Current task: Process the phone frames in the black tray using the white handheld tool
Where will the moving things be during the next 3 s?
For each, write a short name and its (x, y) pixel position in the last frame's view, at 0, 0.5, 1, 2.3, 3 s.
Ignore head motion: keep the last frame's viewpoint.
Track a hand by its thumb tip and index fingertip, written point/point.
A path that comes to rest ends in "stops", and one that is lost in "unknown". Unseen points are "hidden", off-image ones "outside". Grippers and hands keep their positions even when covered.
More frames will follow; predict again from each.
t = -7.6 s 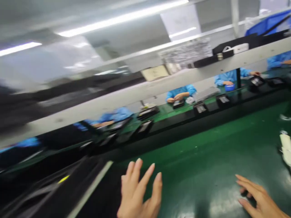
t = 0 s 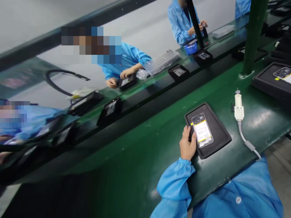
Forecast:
phone frame with yellow tab: (202, 130) (202, 130) (202, 130) (204, 120) (204, 128)
left hand: (194, 133)/(190, 127) (196, 139)/(194, 130) (198, 138)/(194, 130) (191, 136)/(190, 128) (192, 138)/(185, 131)

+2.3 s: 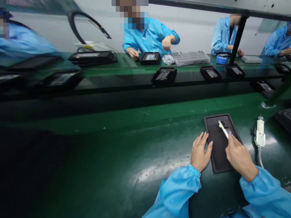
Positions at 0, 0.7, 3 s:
phone frame with yellow tab: (225, 132) (221, 139) hidden
left hand: (211, 143)/(209, 134) (209, 145)/(202, 134) unknown
right hand: (230, 145)/(229, 134) (236, 147)/(236, 139) (221, 156)/(218, 142)

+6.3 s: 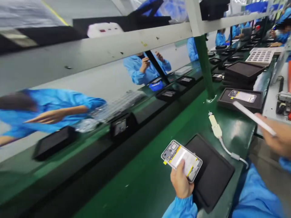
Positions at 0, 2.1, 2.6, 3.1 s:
phone frame with yellow tab: (182, 160) outside outside outside
phone frame with yellow tab: (254, 118) hidden (203, 151) (203, 151)
right hand: (262, 128)/(259, 117) outside outside outside

